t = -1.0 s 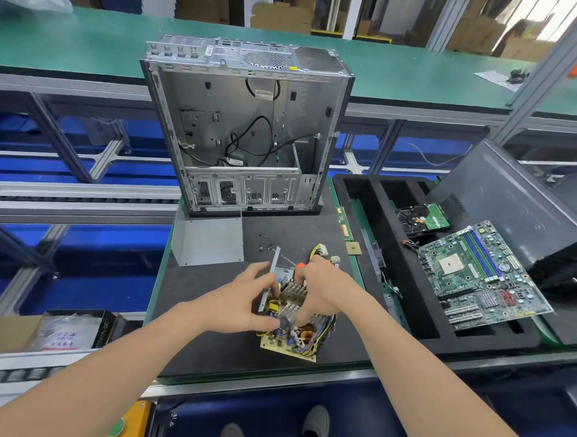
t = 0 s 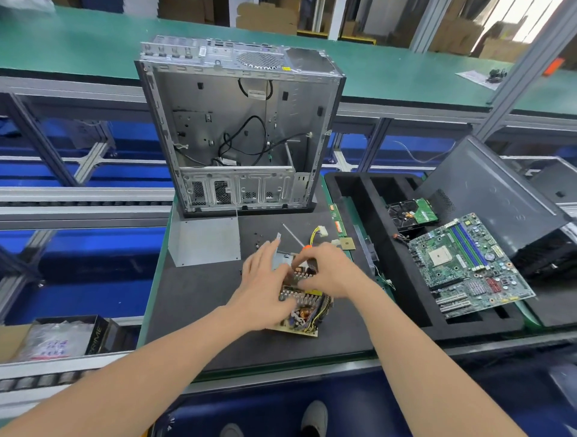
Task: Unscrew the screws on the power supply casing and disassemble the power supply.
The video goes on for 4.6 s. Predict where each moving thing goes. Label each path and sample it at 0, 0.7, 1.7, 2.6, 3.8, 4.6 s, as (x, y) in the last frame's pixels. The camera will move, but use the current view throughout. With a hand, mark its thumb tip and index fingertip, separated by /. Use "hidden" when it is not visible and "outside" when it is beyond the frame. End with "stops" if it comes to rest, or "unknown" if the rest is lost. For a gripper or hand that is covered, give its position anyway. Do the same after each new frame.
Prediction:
orange and black screwdriver: (307, 249) (347, 288) (300, 256) (317, 223) (333, 209) (331, 240)
power supply circuit board with wires: (302, 306) (305, 305) (297, 310) (296, 289) (300, 223) (322, 236)
metal power supply base tray: (283, 266) (299, 288) stops
left hand: (291, 298)/(290, 279) (322, 266)/(307, 249) (266, 306)/(247, 295) (276, 263)/(274, 270) (307, 186)/(299, 190) (323, 213)/(320, 210)
right hand: (297, 284)/(294, 267) (328, 271)/(338, 266) (298, 300)/(305, 273) (315, 260)/(312, 251) (296, 223)/(323, 219) (329, 229)/(334, 221)

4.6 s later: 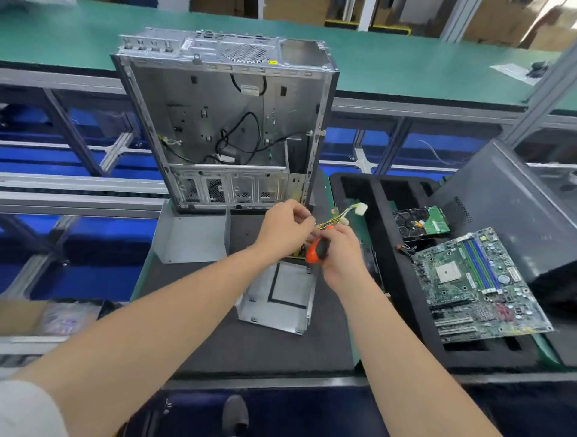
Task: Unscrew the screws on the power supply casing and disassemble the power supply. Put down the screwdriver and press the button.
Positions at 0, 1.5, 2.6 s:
orange and black screwdriver: (316, 250) outside outside
power supply circuit board with wires: (305, 245) (208, 301) (208, 301)
left hand: (309, 220)/(308, 217) outside outside
right hand: (316, 238)/(323, 229) outside (77, 424)/(79, 422)

